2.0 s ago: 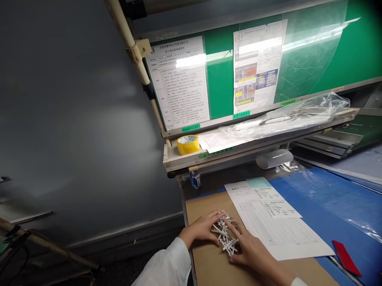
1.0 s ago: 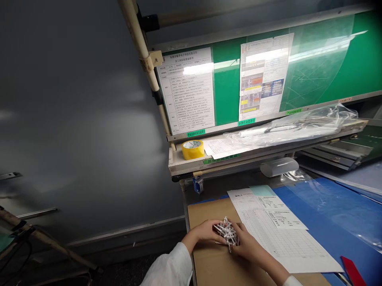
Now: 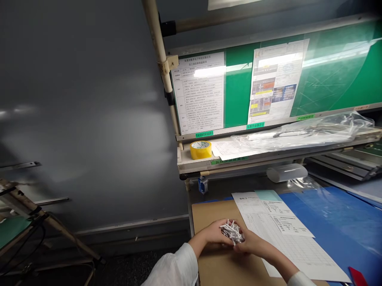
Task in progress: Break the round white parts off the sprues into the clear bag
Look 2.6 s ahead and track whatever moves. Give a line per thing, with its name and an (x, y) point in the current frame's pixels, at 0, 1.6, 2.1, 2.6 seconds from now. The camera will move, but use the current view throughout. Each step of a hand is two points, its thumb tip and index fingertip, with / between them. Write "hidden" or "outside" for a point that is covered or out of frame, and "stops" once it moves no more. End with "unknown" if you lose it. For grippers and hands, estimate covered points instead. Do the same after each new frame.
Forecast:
bunch of bare white sprues: (232, 232) hidden hidden outside

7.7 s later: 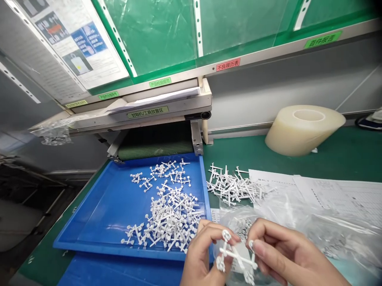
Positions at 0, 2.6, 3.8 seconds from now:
white plastic sprue: (236, 257) (226, 240) hidden
left hand: (235, 256)/(237, 248) (221, 243)/(217, 251) (251, 284)/(248, 269)
right hand: (248, 240)/(253, 259) (272, 243)/(263, 253) (253, 260)/(251, 269)

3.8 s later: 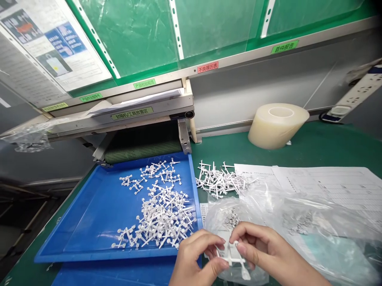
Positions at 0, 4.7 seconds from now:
left hand: (231, 263)/(230, 250) (219, 274)/(234, 277)
right hand: (231, 241)/(232, 250) (230, 251)/(228, 266)

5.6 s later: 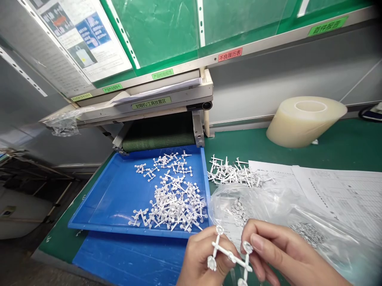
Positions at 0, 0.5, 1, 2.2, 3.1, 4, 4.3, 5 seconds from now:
white plastic sprue: (231, 256) (236, 270) (223, 246) (225, 237) (207, 232) (227, 244) (230, 249) (225, 235)
left hand: (239, 259)/(248, 273) (239, 265)/(248, 278) (230, 251)/(235, 265) (231, 243)/(239, 255) (203, 226)/(210, 224) (227, 238)/(233, 244) (228, 242)/(236, 249) (227, 235)/(227, 242)
right hand: (243, 233)/(250, 263) (243, 243)/(255, 263) (247, 230)/(255, 251) unknown

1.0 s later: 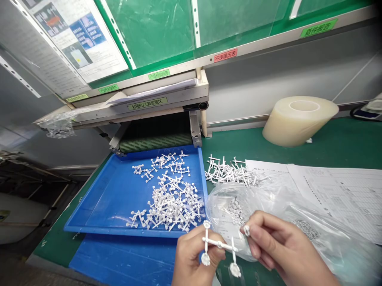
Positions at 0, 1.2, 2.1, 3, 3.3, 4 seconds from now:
white plastic sprue: (220, 245) (222, 236) (203, 232) (224, 243) (227, 248) (222, 234)
left hand: (226, 250)/(231, 263) (227, 241)/(235, 253) (200, 226)/(207, 224) (224, 237)/(230, 243) (225, 241)/(232, 247) (224, 234)/(224, 241)

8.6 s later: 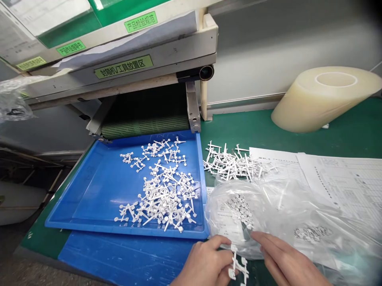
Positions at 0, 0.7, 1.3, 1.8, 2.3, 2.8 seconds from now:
white plastic sprue: (239, 266) (247, 268) (242, 266) (234, 257) (228, 261) (226, 272)
handful of round white parts: hidden hidden hidden (244, 215) (268, 235) (294, 251)
left hand: (231, 272)/(238, 274) (234, 272)/(239, 274) (231, 266)/(233, 267) (231, 254)/(235, 264) (233, 262)/(240, 264) (245, 284)/(247, 280)
right hand: (267, 252)/(248, 236) (254, 205)/(249, 201) (232, 210)/(236, 213) (240, 204)/(236, 207) (269, 209)/(243, 202) (293, 215)/(251, 205)

